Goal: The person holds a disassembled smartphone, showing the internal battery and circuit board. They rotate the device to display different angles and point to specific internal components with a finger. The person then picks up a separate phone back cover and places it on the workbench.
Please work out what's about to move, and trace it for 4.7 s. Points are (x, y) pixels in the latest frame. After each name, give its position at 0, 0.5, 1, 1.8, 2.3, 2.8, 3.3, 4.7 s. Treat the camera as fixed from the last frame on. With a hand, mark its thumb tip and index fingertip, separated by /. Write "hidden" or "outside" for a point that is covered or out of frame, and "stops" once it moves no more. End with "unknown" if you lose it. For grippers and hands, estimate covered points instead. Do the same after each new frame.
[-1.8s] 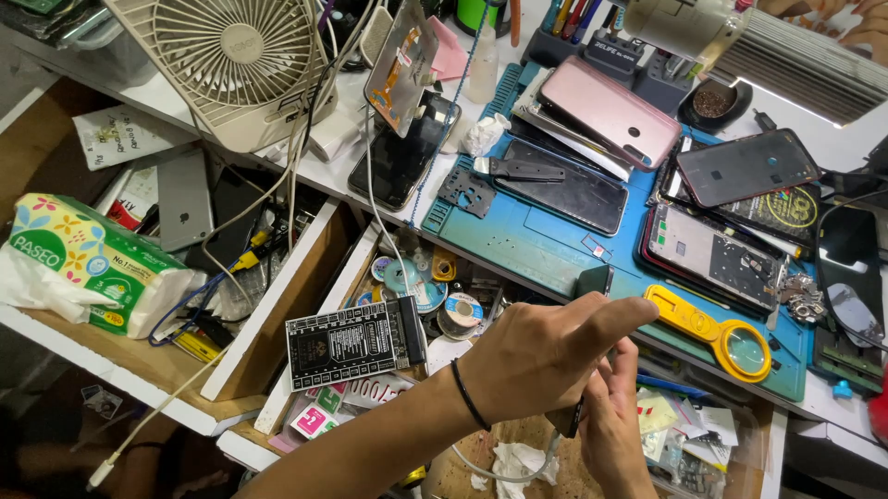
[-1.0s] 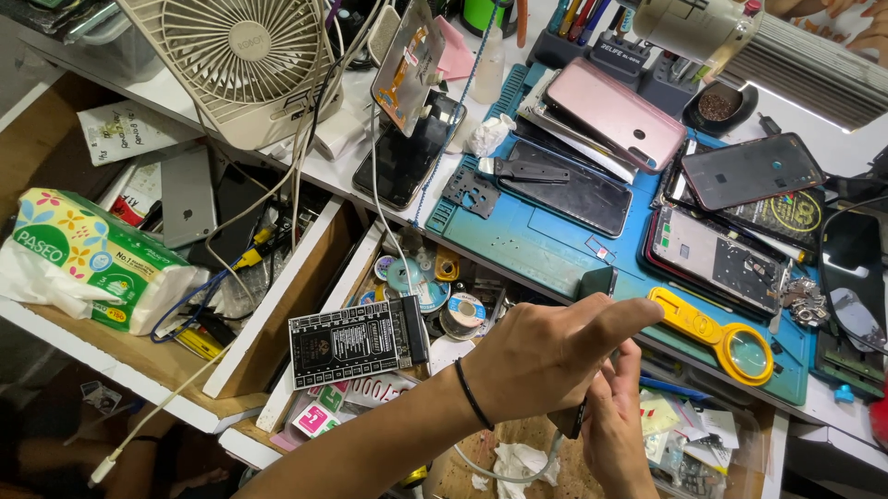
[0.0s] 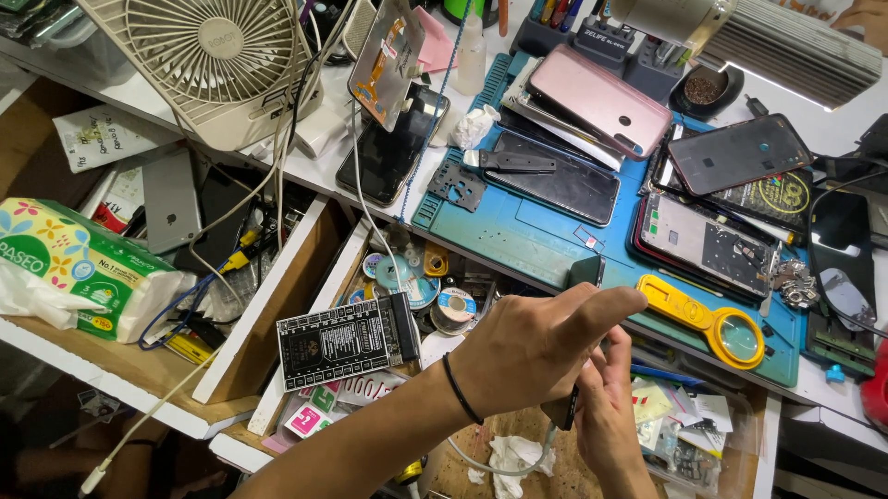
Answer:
disassembled smartphone with exposed battery: (574, 344) (575, 344) (576, 342) (575, 343) (574, 343) (575, 343) (576, 343) (605, 350)
white charging cable: (499, 471) (499, 471) (500, 469) (500, 472) (499, 471) (500, 471) (500, 471) (524, 469)
left hand: (596, 346)/(627, 293) (595, 339)/(628, 292) (601, 343)/(628, 291) (594, 342)/(628, 292) (598, 340)/(626, 291) (600, 342)/(628, 290) (597, 339)/(627, 290) (538, 339)/(552, 290)
right hand: (581, 353)/(592, 317) (580, 353)/(591, 316) (582, 355)/(592, 316) (582, 354)/(592, 316) (582, 353)/(591, 316) (583, 352)/(592, 316) (583, 353)/(593, 314) (596, 368)/(673, 312)

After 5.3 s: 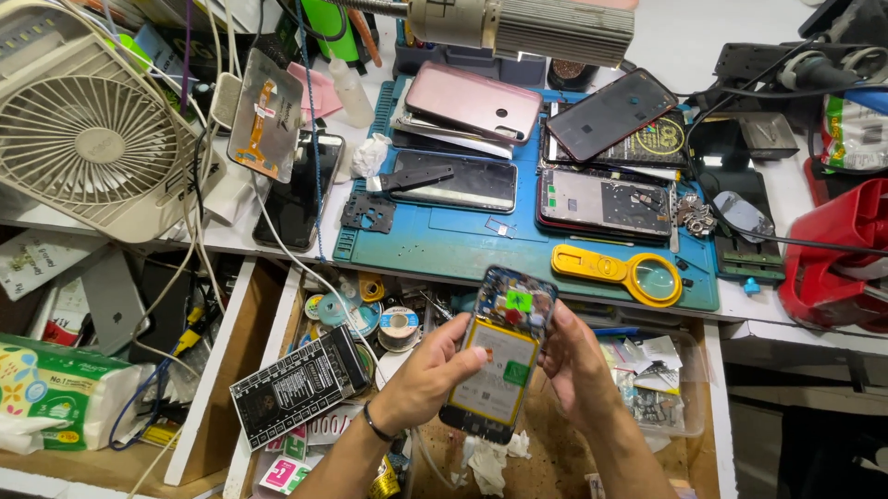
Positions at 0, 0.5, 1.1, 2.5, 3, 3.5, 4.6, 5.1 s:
disassembled smartphone with exposed battery: (499, 355) (503, 370) (502, 374) (474, 360) (477, 366) (472, 368) (482, 371) (478, 375)
white charging cable: (438, 475) (436, 464) (435, 469) (440, 448) (437, 460) (437, 459) (439, 461) (440, 473)
left hand: (487, 353)/(503, 342) (490, 365)/(498, 372) (491, 366)/(507, 365) (468, 331)/(474, 326) (476, 341)/(477, 335) (483, 341)/(477, 333) (478, 338)/(489, 332) (476, 339)/(481, 343)
right hand: (555, 315)/(517, 316) (529, 332)/(526, 348) (537, 324)/(517, 336) (493, 358)/(477, 336) (509, 343)/(491, 361) (497, 348)/(498, 375) (514, 332)/(490, 353) (511, 334)/(487, 352)

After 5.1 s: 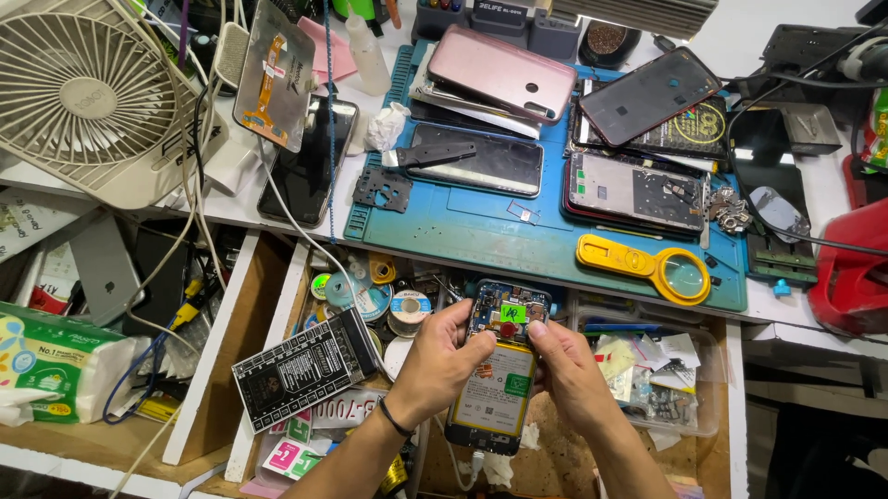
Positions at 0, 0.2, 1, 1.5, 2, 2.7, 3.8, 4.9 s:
disassembled smartphone with exposed battery: (497, 367) (489, 375) (499, 365) (503, 338) (504, 318) (569, 292) (642, 311) (520, 289)
white charging cable: (455, 467) (456, 473) (451, 466) (454, 445) (470, 437) (481, 407) (453, 382) (513, 435)
left hand: (499, 330)/(503, 335) (501, 323)/(460, 291) (495, 332)/(502, 301) (491, 332)/(482, 270) (487, 318)/(481, 257) (517, 350)/(510, 327) (546, 387)/(545, 402) (525, 365)/(504, 292)
right hand: (533, 326)/(505, 342) (517, 337)/(517, 367) (536, 322)/(511, 339) (583, 316)/(524, 293) (530, 330)/(509, 295) (574, 310)/(580, 277) (634, 333)/(662, 279) (570, 346)/(509, 293)

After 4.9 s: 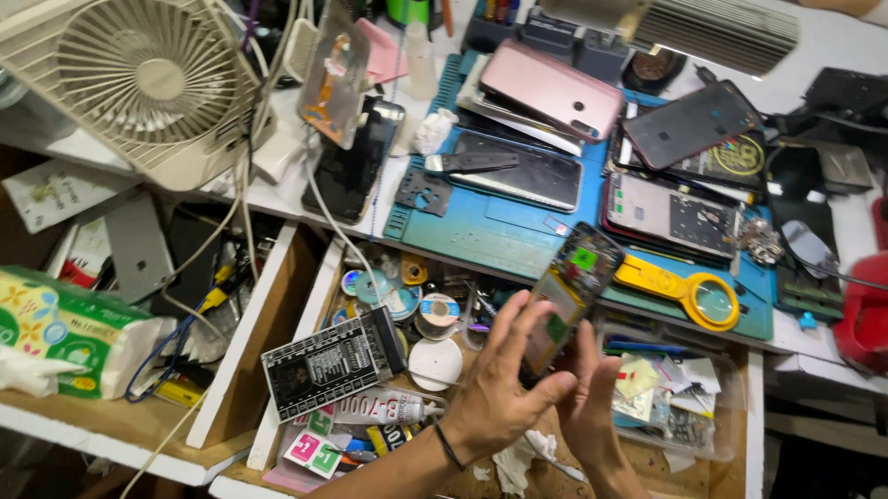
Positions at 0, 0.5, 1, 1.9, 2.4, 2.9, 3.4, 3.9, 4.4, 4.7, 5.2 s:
disassembled smartphone with exposed battery: (566, 302) (551, 319) (594, 373) (560, 335) (565, 335) (563, 335) (560, 324) (571, 335) (606, 313) stops
left hand: (571, 378)/(548, 303) (530, 354)/(576, 331) (546, 389)/(592, 370) (572, 383)/(571, 339) (572, 385)/(562, 347) (571, 385)/(564, 349) (553, 355)/(584, 344) (550, 346)/(579, 356) (545, 352)/(554, 312) stops
right hand: (618, 363)/(548, 305) (641, 328)/(560, 303) (653, 394)/(554, 319) (582, 345)/(548, 303) (580, 354)/(557, 294) (578, 352)/(559, 290) (597, 333)/(576, 285) (579, 330)/(546, 321) (628, 316)/(583, 293) (618, 315)/(573, 290) (631, 321)/(582, 291)

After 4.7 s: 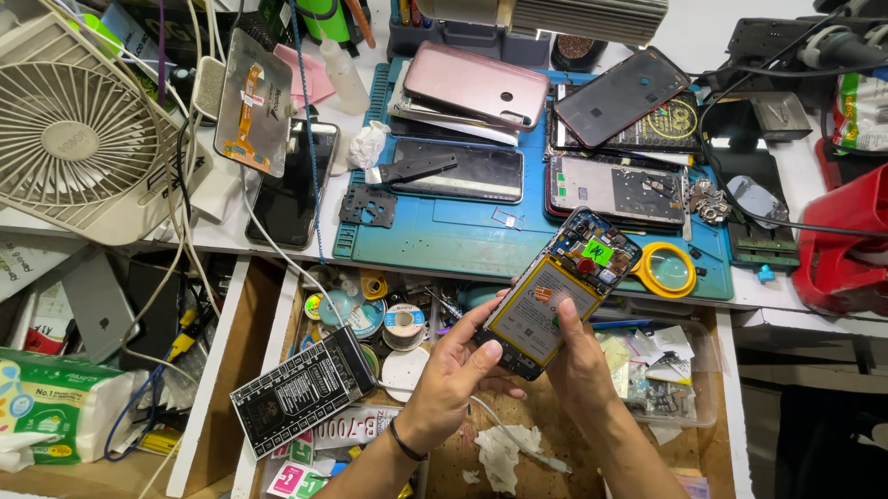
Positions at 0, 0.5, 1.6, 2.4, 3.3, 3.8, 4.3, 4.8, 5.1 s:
disassembled smartphone with exposed battery: (558, 294) (559, 299) (539, 318) (540, 319) (536, 316) stops
left hand: (499, 346)/(504, 297) (496, 345)/(505, 303) (476, 336)/(495, 307) (473, 336)/(491, 307) stops
right hand: (566, 299)/(525, 280) (574, 304)/(530, 281) (600, 288)/(572, 274) (603, 305)/(579, 298) (610, 288)/(580, 277) (606, 284)/(563, 279) (600, 287)/(563, 278) (597, 293)/(564, 285) (595, 293)/(563, 285)

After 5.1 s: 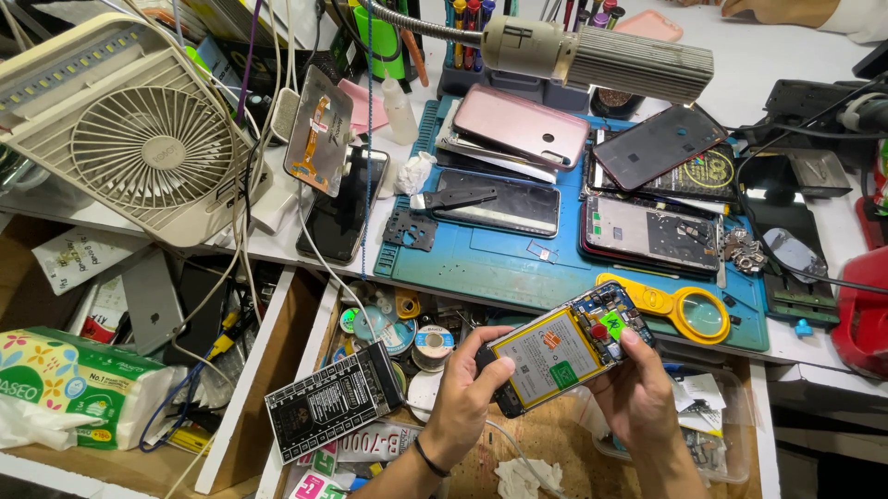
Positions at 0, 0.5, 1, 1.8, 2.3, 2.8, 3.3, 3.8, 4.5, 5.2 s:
right hand: (626, 332)/(593, 321) (630, 334)/(599, 322) (632, 341)/(601, 325) (624, 330)/(591, 323) (631, 332)/(597, 320) (631, 328)/(595, 315) (630, 333)/(597, 323) (628, 327)/(591, 317) (627, 332)/(590, 318) (647, 331)/(603, 306)

